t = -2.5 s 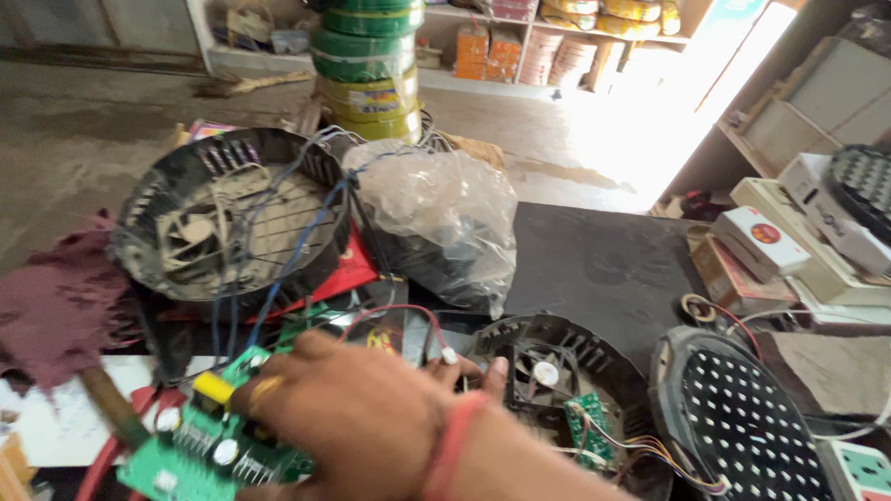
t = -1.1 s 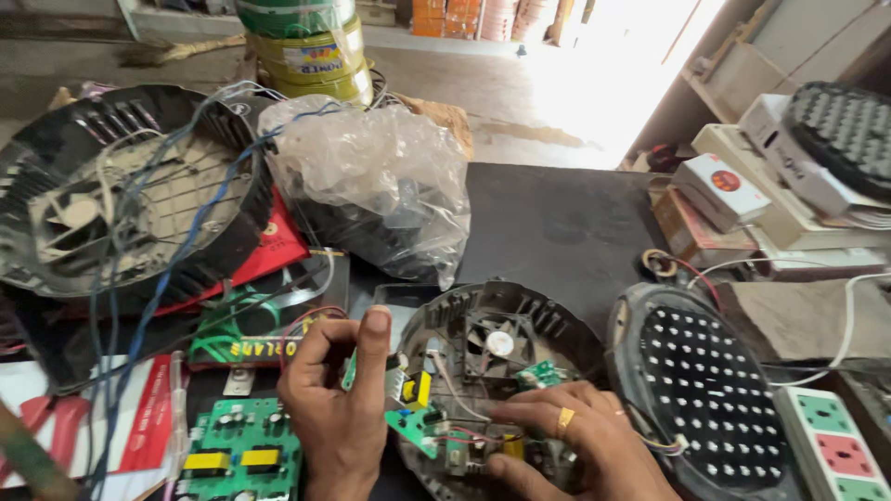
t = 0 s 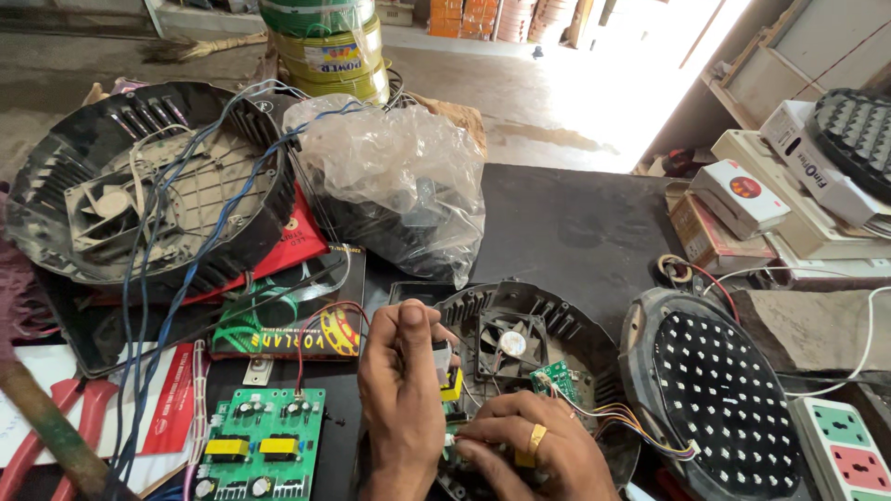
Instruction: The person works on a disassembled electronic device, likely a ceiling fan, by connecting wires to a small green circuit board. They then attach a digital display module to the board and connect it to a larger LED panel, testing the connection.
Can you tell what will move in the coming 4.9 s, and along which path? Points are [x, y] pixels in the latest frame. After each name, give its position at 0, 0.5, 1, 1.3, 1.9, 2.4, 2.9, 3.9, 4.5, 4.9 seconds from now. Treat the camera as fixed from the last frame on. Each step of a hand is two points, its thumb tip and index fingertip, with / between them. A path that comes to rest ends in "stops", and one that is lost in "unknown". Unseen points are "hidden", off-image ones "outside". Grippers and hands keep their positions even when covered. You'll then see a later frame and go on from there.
green power circuit board with yellow transformer: [448, 390] [457, 385] [427, 374] [434, 377] [433, 382] [435, 384] [454, 389] [441, 385] [440, 385] [428, 378]
red and black wire with white connector: [451, 441] [480, 425] [507, 409] [464, 425] [459, 429] [455, 431] [462, 444] [462, 433] [464, 423] [487, 426]
left hand: [410, 310]/[438, 325] [435, 315]/[451, 320] [353, 309]/[418, 311] [365, 311]/[423, 314] [359, 301]/[423, 315] [375, 297]/[433, 313] [424, 301]/[459, 317] [376, 307]/[434, 319] [375, 334]/[425, 317] [358, 329]/[415, 317]
right hand: [469, 450]/[473, 433] [472, 448]/[478, 434] [513, 426]/[518, 415] [479, 448]/[485, 423] [473, 444]/[478, 427] [482, 445]/[475, 433] [489, 459]/[483, 448] [474, 454]/[478, 430] [477, 433]/[479, 418] [542, 388]/[532, 372]

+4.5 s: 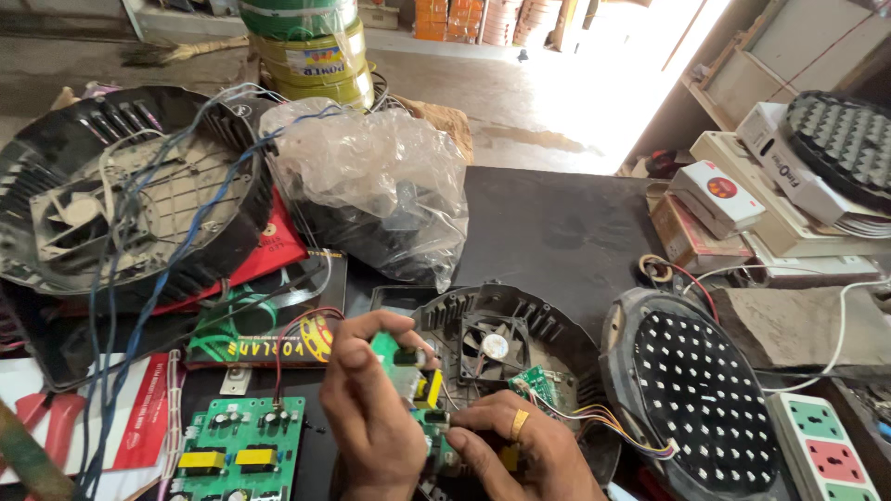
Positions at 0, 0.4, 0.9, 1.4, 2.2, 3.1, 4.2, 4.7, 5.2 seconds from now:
green power circuit board with yellow transformer: [418, 392] [404, 388] [405, 391] [410, 393] [430, 396] [436, 399] [372, 377] [259, 409] [209, 438]
red and black wire with white connector: [444, 430] [467, 433] [441, 425] [446, 433] [456, 438] hidden [485, 405] [579, 338] [597, 344]
small green display module board: [533, 387] [533, 387] [533, 387] [533, 387] [533, 387] [533, 387] [533, 387] [536, 410] [547, 410]
left hand: [351, 343]/[403, 325] [334, 338]/[394, 324] [340, 343]/[396, 336] [355, 331]/[407, 324] [391, 321]/[437, 328] [417, 314]/[444, 322] [300, 289]/[379, 287] [227, 289]/[295, 310] [207, 316]/[251, 346]
right hand: [457, 440]/[459, 425] [521, 393]/[512, 377] [455, 447]/[462, 421] [463, 449]/[461, 434] [476, 452]/[473, 446] [478, 465]/[470, 464] [507, 423]/[502, 410] [601, 356]/[591, 346] [619, 362]/[609, 353]

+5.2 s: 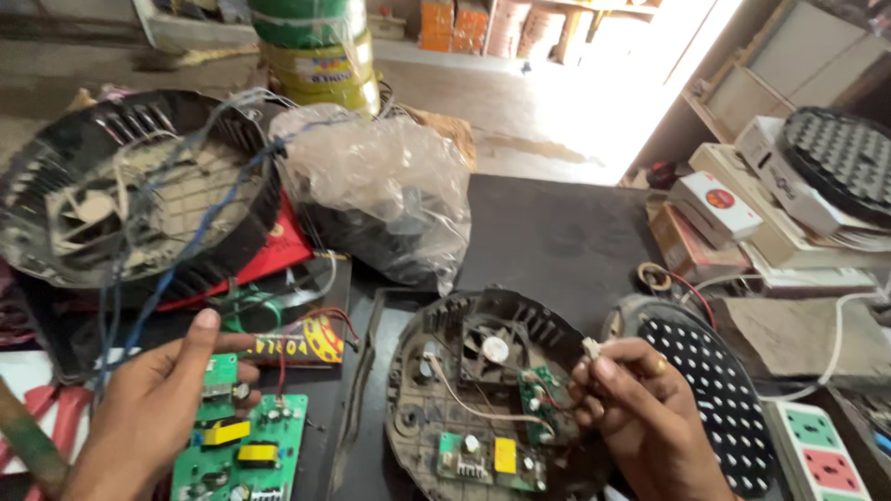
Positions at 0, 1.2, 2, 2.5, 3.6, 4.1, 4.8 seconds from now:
green power circuit board with yellow transformer: [213, 431] [232, 437] stops
red and black wire with white connector: [590, 348] [568, 383] [552, 378] [555, 386] [463, 357] [461, 354] [465, 346]
thin wire with small white plug: hidden hidden hidden hidden [519, 395] [575, 371] [509, 471]
left hand: [210, 315]/[252, 346] [263, 315]/[253, 317] [510, 445]/[516, 413] [515, 404]/[521, 382] [501, 387]/[511, 372] [500, 377]/[508, 370] [491, 354]/[514, 362]
right hand: [611, 365]/[602, 357] [601, 382]/[581, 375] [581, 381]/[564, 372] [583, 392]/[565, 380] [535, 406]/[515, 386] [581, 388]/[565, 369] [521, 477]/[504, 471]

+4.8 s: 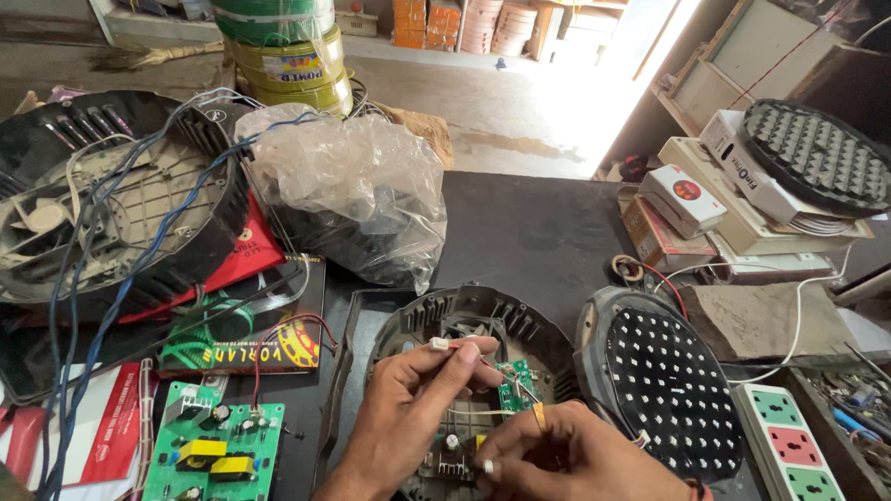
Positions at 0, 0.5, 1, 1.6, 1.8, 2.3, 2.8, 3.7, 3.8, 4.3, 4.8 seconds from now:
red and black wire with white connector: [441, 344] [473, 357] [510, 388] [548, 380] [554, 372] [612, 336] [586, 377] [535, 450] [534, 454] [528, 453] hidden
small green display module board: [517, 388] [517, 388] [517, 388] [517, 388] [517, 388] [540, 360] stops
thin wire with small white plug: [489, 466] [452, 453] [452, 453] [452, 453] [452, 453] hidden hidden hidden hidden hidden hidden
left hand: [467, 350]/[491, 358] [452, 343]/[493, 355] [491, 378]/[501, 358] [491, 379]/[500, 358] [491, 373]/[497, 359] [505, 410]/[496, 395] [491, 393]/[493, 356] [486, 393]/[489, 362] stops
right hand: [500, 472]/[484, 467] [530, 461]/[523, 455] [531, 414]/[518, 395] [567, 388]/[544, 383] [579, 378]/[557, 373] [635, 342]/[606, 326] [602, 382]/[586, 376] [551, 463]/[543, 448] [554, 464]/[547, 451] [560, 475]/[540, 465] [547, 476]/[535, 465]

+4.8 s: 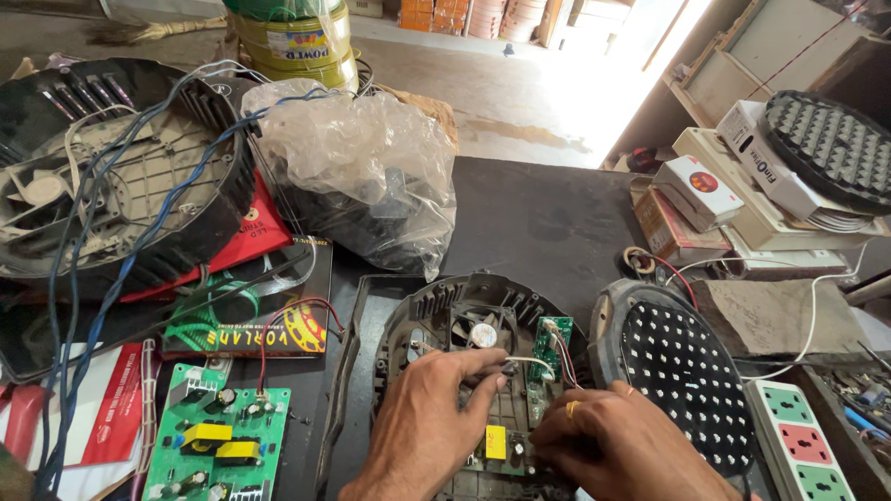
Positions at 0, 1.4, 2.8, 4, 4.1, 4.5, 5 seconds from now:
red and black wire with white connector: hidden [519, 449] [528, 418] [539, 403] [536, 407] [535, 414] [571, 437]
left hand: [498, 382]/[500, 351] [503, 374]/[501, 350] [529, 447]/[527, 425] [526, 409]/[522, 413] [527, 407]/[522, 412] [527, 414]/[523, 415] [510, 373]/[516, 366]
right hand: [555, 466]/[542, 454] [542, 459]/[529, 440] [540, 411]/[523, 391] [560, 405]/[548, 401] [554, 411]/[545, 404] [549, 424]/[537, 411] [588, 452]/[577, 434]

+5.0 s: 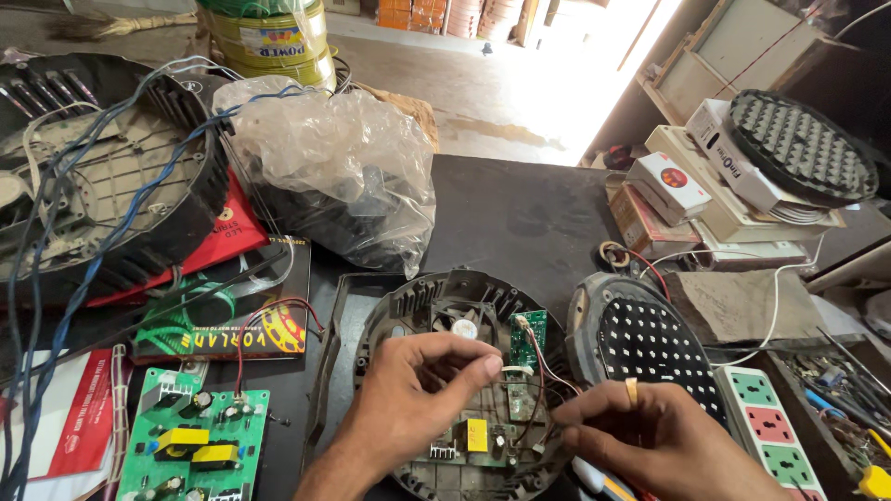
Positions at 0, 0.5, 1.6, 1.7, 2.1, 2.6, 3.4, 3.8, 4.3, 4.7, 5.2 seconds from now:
red and black wire with white connector: [554, 429] [552, 438] [533, 453] [530, 458] [523, 450] [521, 430] [524, 420] [525, 425] [522, 403] stops
left hand: [493, 367]/[499, 361] [506, 394]/[507, 371] [486, 391]/[498, 369] [486, 392]/[498, 370] [484, 392]/[497, 369] [485, 391]/[494, 372] [506, 424]/[514, 403] [515, 438]/[518, 414] [512, 410]/[516, 397] [517, 403]/[517, 390] [518, 405]/[517, 390]
right hand: [571, 443]/[560, 426] [570, 435]/[552, 424] [553, 459]/[540, 442] [548, 461]/[533, 441] [535, 454]/[530, 439] [534, 454]/[523, 425] [544, 436]/[528, 411] [541, 410]/[537, 405] [544, 418]/[533, 403] [547, 405]/[540, 396] [543, 402]/[537, 396]

